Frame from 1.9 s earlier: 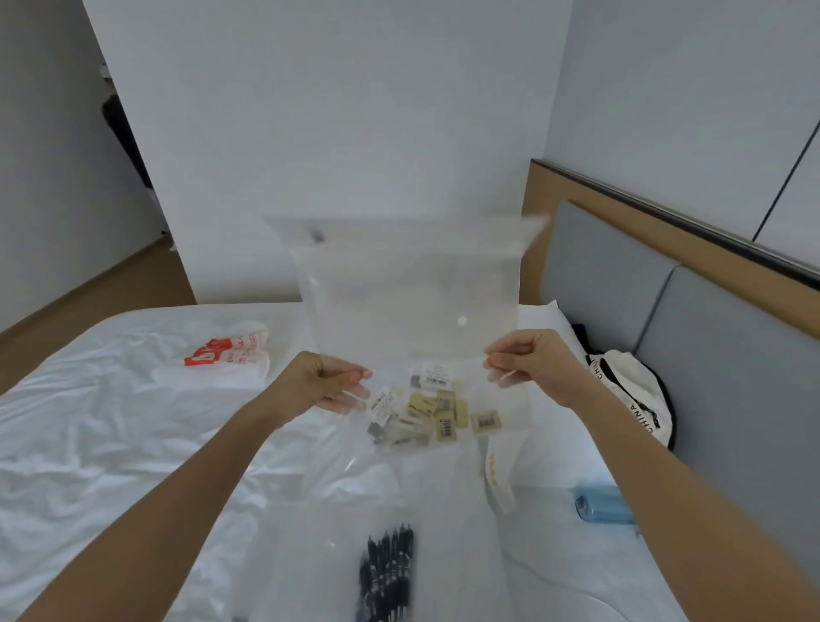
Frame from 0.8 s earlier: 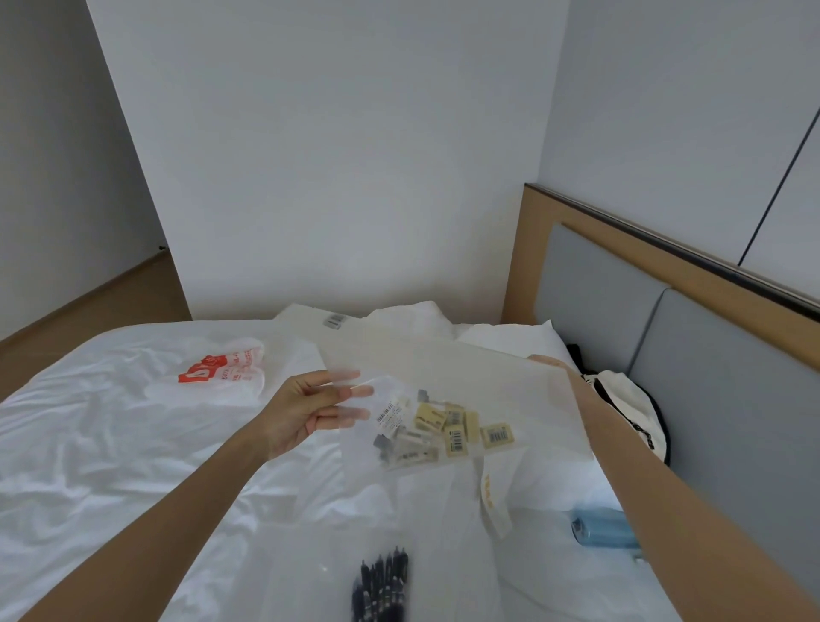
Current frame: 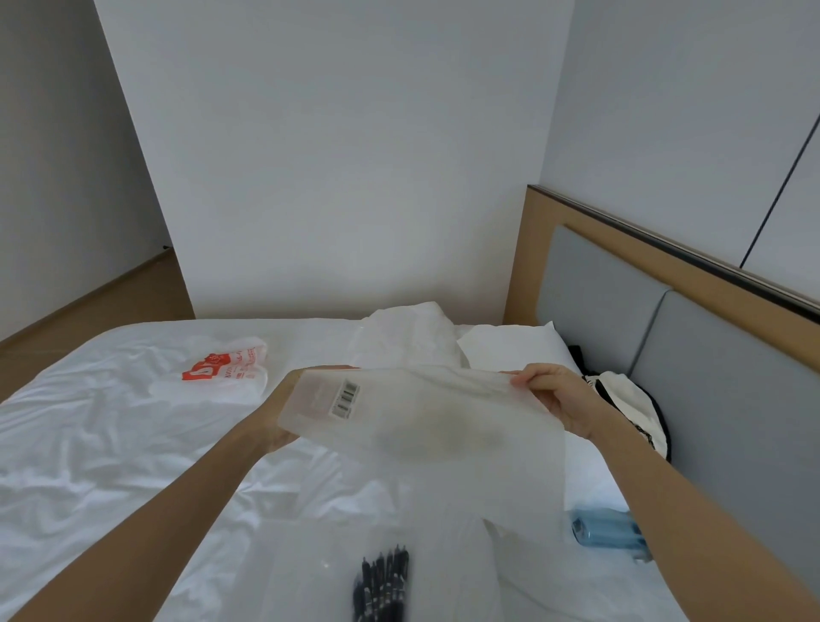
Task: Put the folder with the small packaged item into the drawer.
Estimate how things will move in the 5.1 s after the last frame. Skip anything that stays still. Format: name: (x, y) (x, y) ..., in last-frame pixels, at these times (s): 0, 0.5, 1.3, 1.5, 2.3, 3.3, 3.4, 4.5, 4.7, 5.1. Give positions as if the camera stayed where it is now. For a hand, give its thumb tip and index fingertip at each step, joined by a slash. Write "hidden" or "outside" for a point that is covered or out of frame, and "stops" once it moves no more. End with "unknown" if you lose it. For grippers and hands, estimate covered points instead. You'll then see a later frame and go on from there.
translucent folder with small packaged erasers: (436, 433) (454, 458) (396, 515) (373, 518) (405, 377) (409, 377) (408, 379) (397, 393) (395, 390) (370, 394)
left hand: (350, 385)/(333, 399) (354, 398)/(367, 394) (347, 412)/(364, 417) (336, 407)/(350, 415) (346, 381)/(312, 344) (398, 370)/(375, 323) (398, 371)/(377, 324) (412, 396)/(393, 359) (410, 395)/(391, 358) (381, 396)/(366, 364)
right hand: (523, 391)/(518, 393) (488, 404)/(501, 421) (407, 478)/(382, 469) (381, 481)/(370, 466) (412, 356)/(423, 343) (412, 367)/(403, 360) (411, 367)/(404, 359) (384, 372)/(421, 323) (382, 368)/(426, 313) (391, 388)/(386, 351)

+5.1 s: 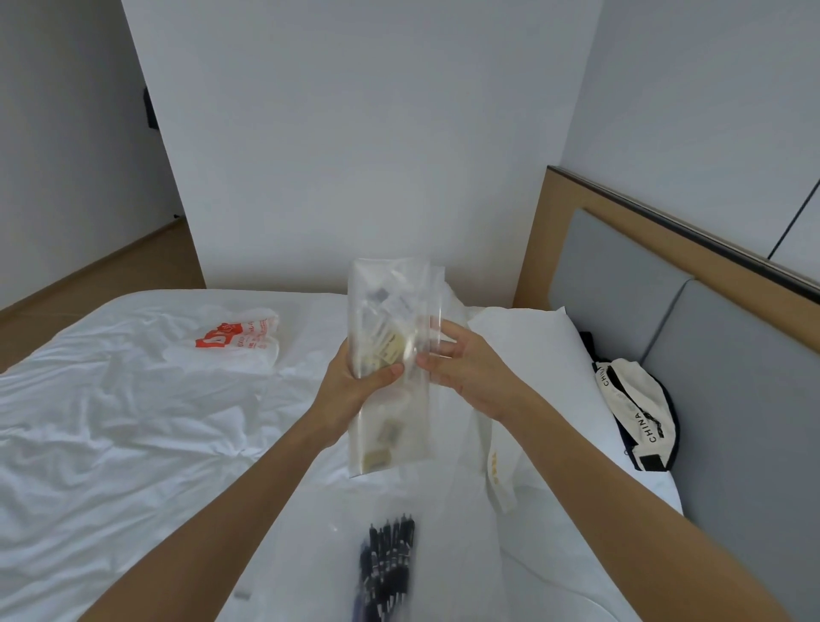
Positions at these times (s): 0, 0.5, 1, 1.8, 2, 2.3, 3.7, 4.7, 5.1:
translucent folder with small packaged erasers: (392, 365) (400, 384) (381, 399) outside outside hidden hidden hidden hidden
left hand: (404, 367)/(389, 335) (406, 390)/(401, 363) (385, 402)/(372, 387) outside outside unknown
right hand: (413, 360)/(409, 323) (414, 376)/(403, 364) (391, 396)/(384, 381) outside outside unknown

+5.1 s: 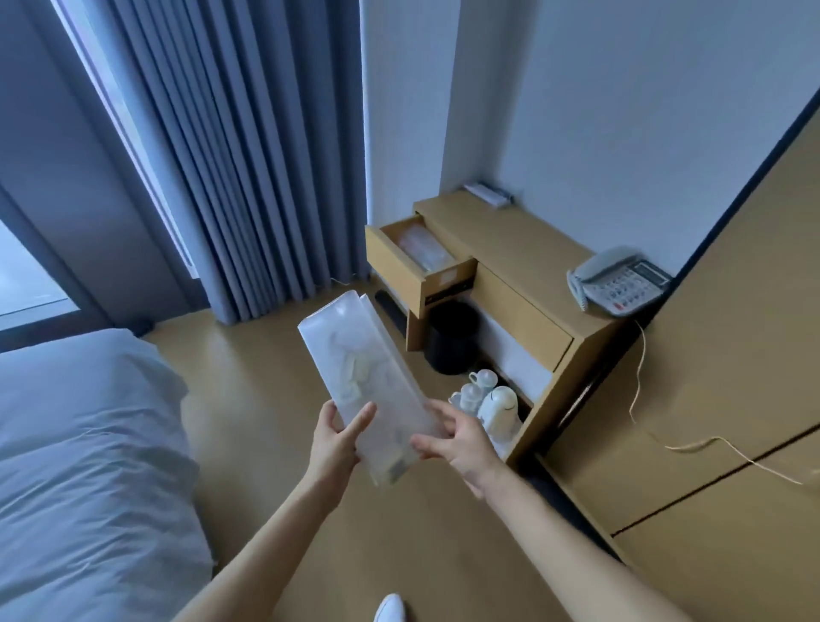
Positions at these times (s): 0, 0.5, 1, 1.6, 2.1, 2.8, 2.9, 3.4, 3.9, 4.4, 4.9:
translucent folder with small packaged erasers: (372, 385) (396, 265) (409, 227) (422, 240) (415, 250) (414, 252) stops
left hand: (381, 406)/(364, 399) (377, 255)/(377, 263) (393, 219)/(393, 228) (405, 219)/(403, 217) (403, 224)/(399, 228) (404, 222)/(403, 223) (404, 222)/(405, 222) (393, 257)/(411, 250) (411, 249)/(425, 250) (394, 259)/(421, 247) (404, 255)/(418, 251)
right hand: (411, 444)/(419, 404) (427, 293)/(429, 276) (433, 244)/(436, 231) (446, 253)/(446, 241) (441, 257)/(438, 251) (442, 260)/(441, 257) (442, 259)/(441, 258) (442, 266)/(440, 257) (434, 269)/(432, 255) (417, 263)/(428, 257) (412, 279)/(416, 256)

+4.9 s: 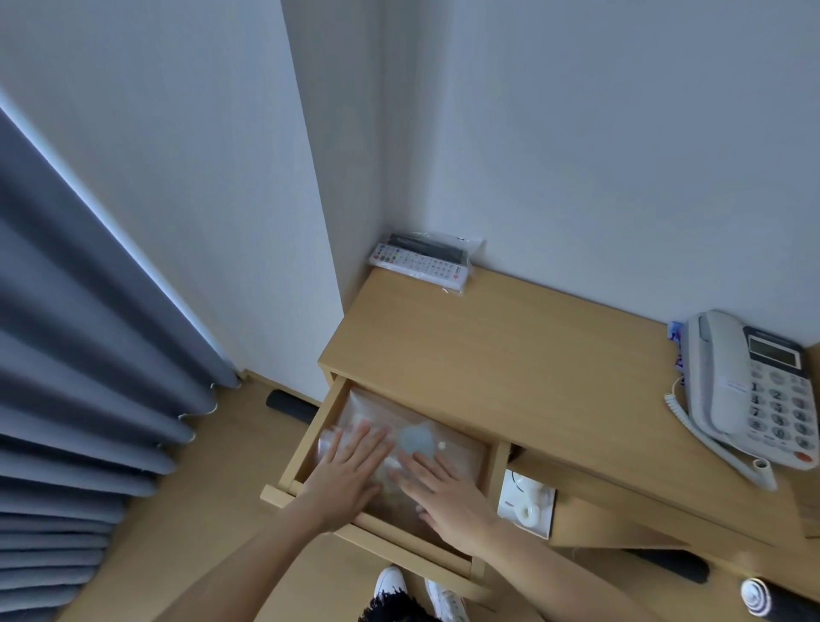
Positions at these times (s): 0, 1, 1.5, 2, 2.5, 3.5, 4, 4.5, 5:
translucent folder with small packaged erasers: (391, 482) (400, 476) (408, 464) (405, 455) (410, 442) stops
left hand: (375, 500)/(382, 454) (369, 423)/(376, 406) (364, 525)/(403, 452) (343, 490)/(417, 434) (353, 493)/(387, 433) (367, 478)/(366, 471) (378, 474)/(384, 429) (366, 469)/(386, 429) (366, 471)/(385, 420)
right hand: (423, 543)/(394, 481) (436, 462)/(438, 452) (440, 456)/(441, 446) (448, 453)/(445, 431) (462, 534)/(420, 462) (462, 540)/(425, 460) (424, 500)/(417, 443) (421, 491)/(418, 424) (436, 498)/(426, 448)

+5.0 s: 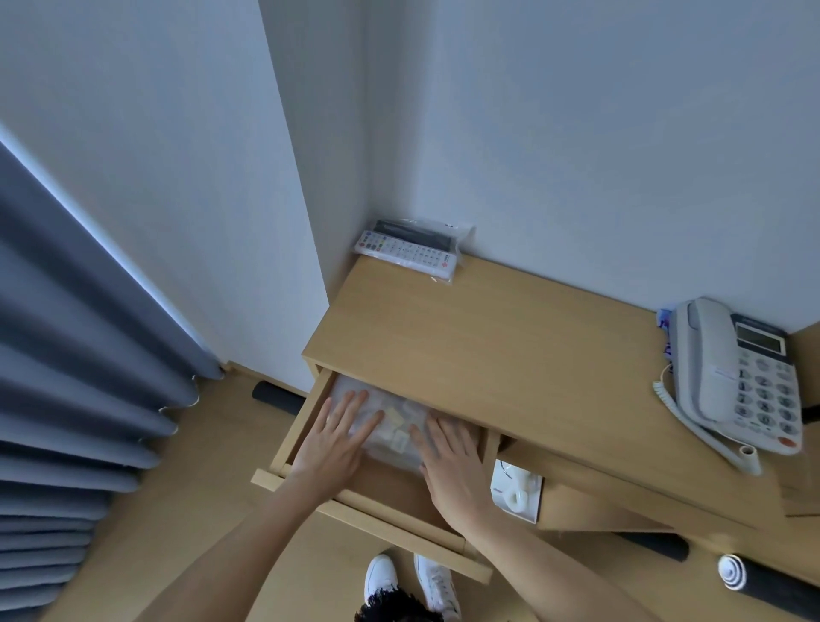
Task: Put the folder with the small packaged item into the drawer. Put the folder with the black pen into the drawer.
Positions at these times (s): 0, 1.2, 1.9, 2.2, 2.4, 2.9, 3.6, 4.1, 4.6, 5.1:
translucent folder with small packaged erasers: (397, 428) (502, 535) hidden hidden hidden hidden hidden hidden hidden hidden
left hand: (353, 463)/(372, 412) outside unknown
right hand: (425, 488)/(414, 439) outside unknown

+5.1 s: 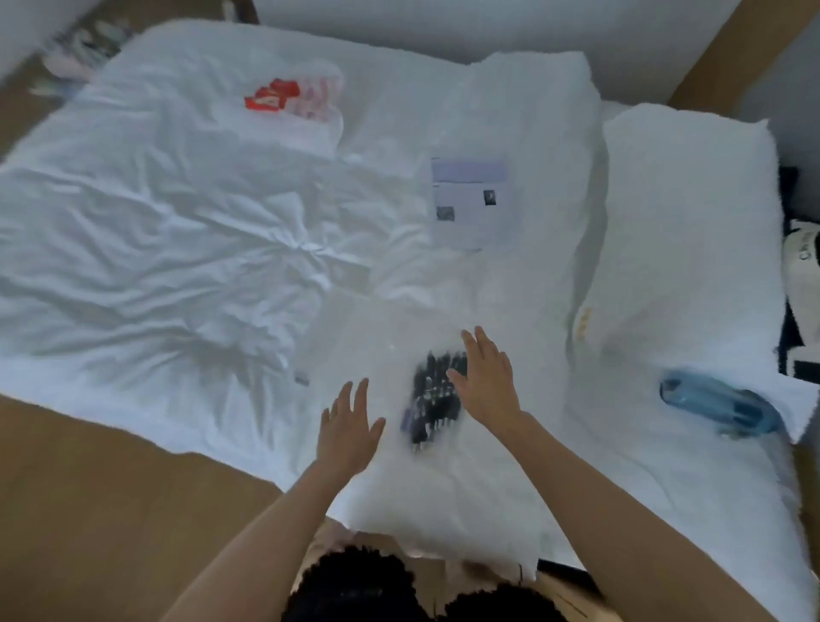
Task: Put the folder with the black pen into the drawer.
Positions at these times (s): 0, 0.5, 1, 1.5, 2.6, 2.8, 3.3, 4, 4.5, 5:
translucent folder with black pens: (387, 375) (387, 375) (391, 378) (399, 376) (455, 289) (507, 204) hidden hidden hidden hidden
left hand: (381, 413)/(360, 375) (398, 450)/(360, 433) (401, 447)/(373, 436) (387, 444)/(381, 441) (400, 354)/(400, 349) (422, 271)/(430, 271) outside unknown
right hand: (452, 364)/(468, 326) (432, 352)/(442, 318) (441, 353)/(450, 322) (448, 375)/(460, 342) (525, 309)/(526, 310) (598, 258)/(598, 258) unknown

